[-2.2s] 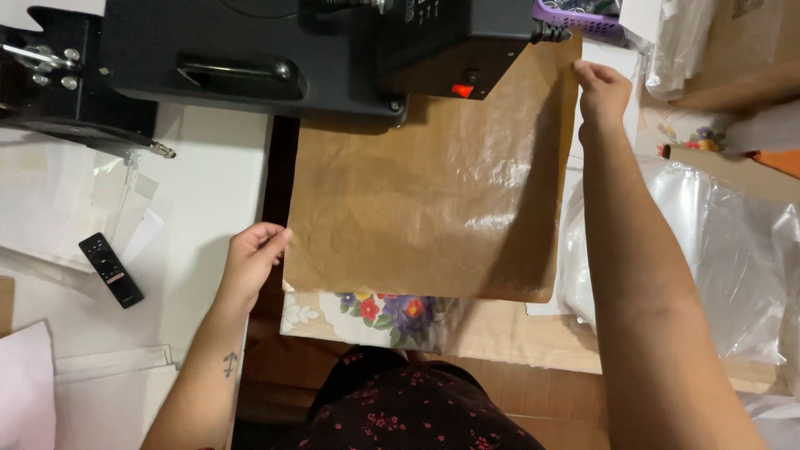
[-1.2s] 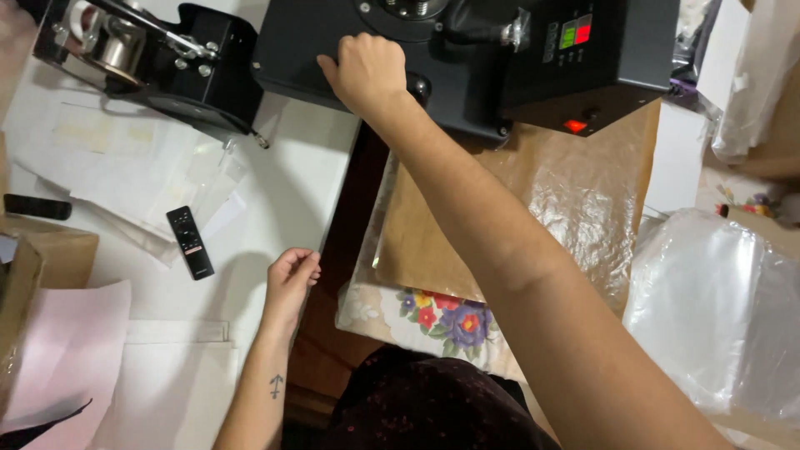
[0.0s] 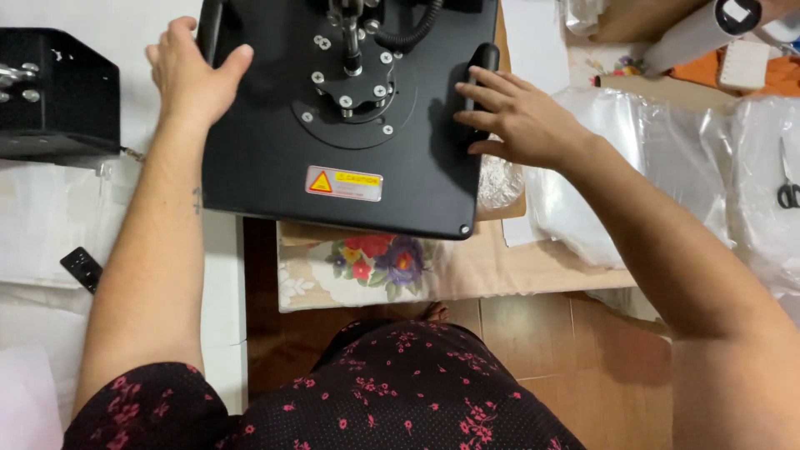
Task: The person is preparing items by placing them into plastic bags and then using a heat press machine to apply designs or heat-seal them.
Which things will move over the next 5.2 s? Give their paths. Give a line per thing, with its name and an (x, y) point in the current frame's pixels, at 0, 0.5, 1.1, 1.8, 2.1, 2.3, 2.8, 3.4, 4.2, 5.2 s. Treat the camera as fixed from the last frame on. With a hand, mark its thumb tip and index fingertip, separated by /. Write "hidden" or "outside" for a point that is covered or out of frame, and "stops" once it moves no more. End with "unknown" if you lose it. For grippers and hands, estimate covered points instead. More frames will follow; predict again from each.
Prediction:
black swing-away heat press head: (350, 106) (397, 98) (395, 96) (388, 110) (386, 112) (384, 112) (389, 116) (367, 126) stops
clear plastic bag: (588, 181) (588, 181) (588, 181) (588, 181) (588, 181) (588, 181) (588, 181) (588, 181) (603, 164) (666, 165)
left hand: (240, 52)/(189, 26) (276, 65)/(254, 18) (275, 62)/(264, 19) (269, 87)/(266, 46) (272, 84)/(270, 45) (272, 84)/(270, 45) (280, 85)/(272, 46) unknown
right hand: (469, 153)/(457, 121) (511, 90)/(505, 58) (439, 62)/(451, 61) (401, 149)/(455, 178) (395, 163)/(442, 190) (414, 206)/(437, 215) (361, 189)/(401, 180) (547, 226)/(540, 212) (604, 232)/(608, 232) (727, 236)/(727, 237)

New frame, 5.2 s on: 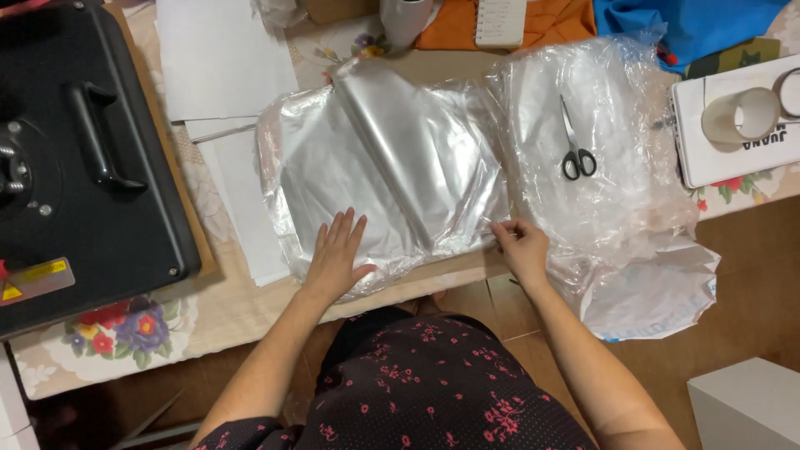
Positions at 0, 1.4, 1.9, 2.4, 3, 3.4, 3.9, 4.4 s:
clear plastic bag: (412, 156) (439, 172) (439, 172) (439, 172) (439, 172) (439, 172) hidden hidden
clear plastic bag: (331, 188) (336, 191) (333, 189) (328, 186) (332, 186) (349, 181) (441, 167) (444, 168)
left hand: (376, 267)/(366, 219) (325, 252)/(312, 240) (324, 272)/(313, 255) (317, 268)/(297, 224) (335, 234)/(334, 231) (345, 193)/(327, 164) (416, 251)/(429, 220) (399, 270)/(405, 217)
right hand: (492, 225)/(497, 225) (355, 258)/(356, 231) (340, 255)/(345, 233) (334, 235)/(342, 228) (351, 259)/(352, 229) (390, 210)/(390, 198) (532, 225)/(507, 224) (498, 236)/(507, 239)

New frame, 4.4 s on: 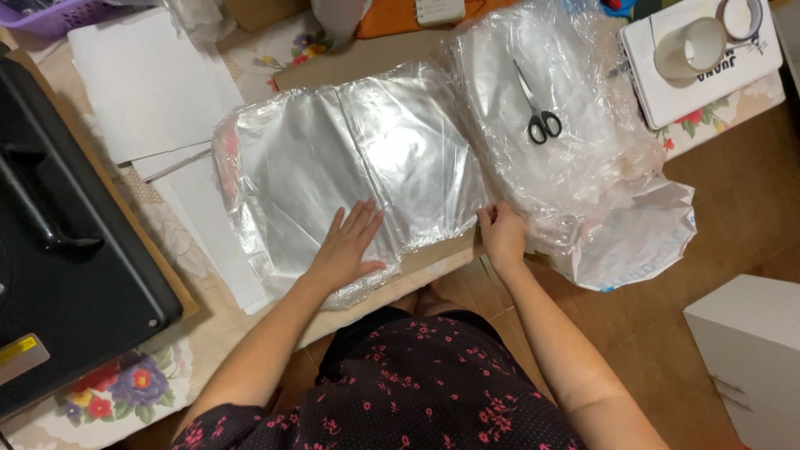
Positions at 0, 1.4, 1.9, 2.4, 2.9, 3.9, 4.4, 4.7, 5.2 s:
clear plastic bag: (300, 185) (315, 182) (403, 154) (416, 156) (418, 161) (418, 161) (418, 161) (418, 161) hidden
clear plastic bag: hidden hidden (303, 194) (303, 194) (303, 194) (304, 198) (304, 197) (340, 183) (419, 161)
left hand: (388, 268)/(384, 214) (367, 210)/(362, 206) (464, 211)/(453, 194) (413, 245)/(408, 199) (330, 272)/(316, 227) (319, 261)/(318, 240) (317, 227)/(301, 217) (344, 202)/(338, 186) (394, 227)/(391, 199)
right hand: (480, 213)/(489, 214) (363, 236)/(370, 201) (445, 221)/(473, 182) (484, 214)/(490, 211) (359, 238)/(357, 226) (332, 254)/(332, 238) (329, 238)/(326, 224) (381, 208)/(378, 205) (475, 209)/(473, 208)

